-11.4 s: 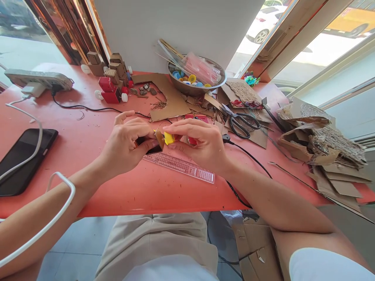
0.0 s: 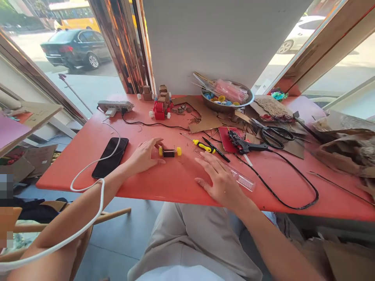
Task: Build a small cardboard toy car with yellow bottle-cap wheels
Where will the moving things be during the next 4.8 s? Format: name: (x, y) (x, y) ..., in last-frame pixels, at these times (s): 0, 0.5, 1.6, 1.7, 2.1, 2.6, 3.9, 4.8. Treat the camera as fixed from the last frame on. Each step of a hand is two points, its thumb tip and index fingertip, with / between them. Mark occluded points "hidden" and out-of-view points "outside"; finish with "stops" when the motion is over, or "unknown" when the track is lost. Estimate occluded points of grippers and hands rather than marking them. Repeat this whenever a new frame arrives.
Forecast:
left hand: (160, 161)/(162, 141) (159, 158)/(161, 143) (158, 155)/(160, 149) (158, 155)/(160, 148) (159, 155)/(159, 149) (158, 154)/(158, 149) (161, 153)/(162, 146) (162, 154)/(163, 148)
right hand: (195, 176)/(189, 158) (179, 157)/(173, 147) (176, 156)/(173, 153) (176, 156)/(173, 154) (176, 156)/(173, 155) (177, 156)/(174, 154) (172, 156)/(168, 148) (172, 154)/(167, 149)

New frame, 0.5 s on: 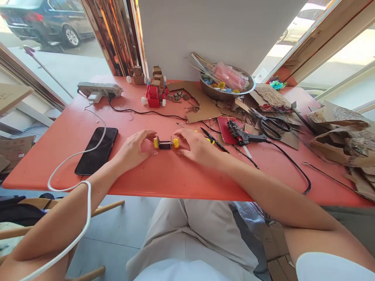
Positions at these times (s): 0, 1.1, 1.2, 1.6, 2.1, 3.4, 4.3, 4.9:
left hand: (153, 150)/(155, 134) (153, 147)/(154, 140) (152, 147)/(154, 140) (153, 146)/(153, 140) (152, 146)/(152, 140) (155, 144)/(156, 136) (157, 146)/(157, 139) (159, 146)/(160, 140)
right hand: (175, 149)/(169, 138) (172, 148)/(169, 145) (172, 148)/(168, 145) (172, 148)/(169, 146) (173, 148)/(170, 145) (168, 147)/(163, 139) stops

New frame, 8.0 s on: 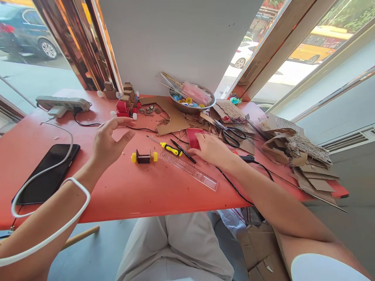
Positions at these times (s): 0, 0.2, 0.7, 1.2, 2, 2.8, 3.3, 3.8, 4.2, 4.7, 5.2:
red-faced cardboard piece: (195, 138) (196, 138) (203, 120) (156, 130) (151, 123) (142, 130) (152, 119) (149, 125) (148, 133) (145, 137) (145, 137)
left hand: (135, 129)/(133, 122) (136, 131)/(135, 124) (139, 131)/(139, 126) (135, 127)/(137, 124) (135, 130)/(130, 121) (125, 122)/(123, 120) (132, 127)/(130, 119) (136, 134)/(133, 139) (137, 142)/(133, 144) (138, 147)/(136, 148) (137, 146)/(138, 146)
right hand: (190, 149)/(193, 142) (195, 148)/(194, 149) (222, 120)/(209, 113) (178, 126)/(164, 126) (168, 127)/(157, 121) (156, 139)/(149, 129) (158, 133)/(158, 139) (157, 139)/(152, 137) (157, 145)/(158, 149) (157, 147)/(158, 153) (157, 146)/(162, 152)

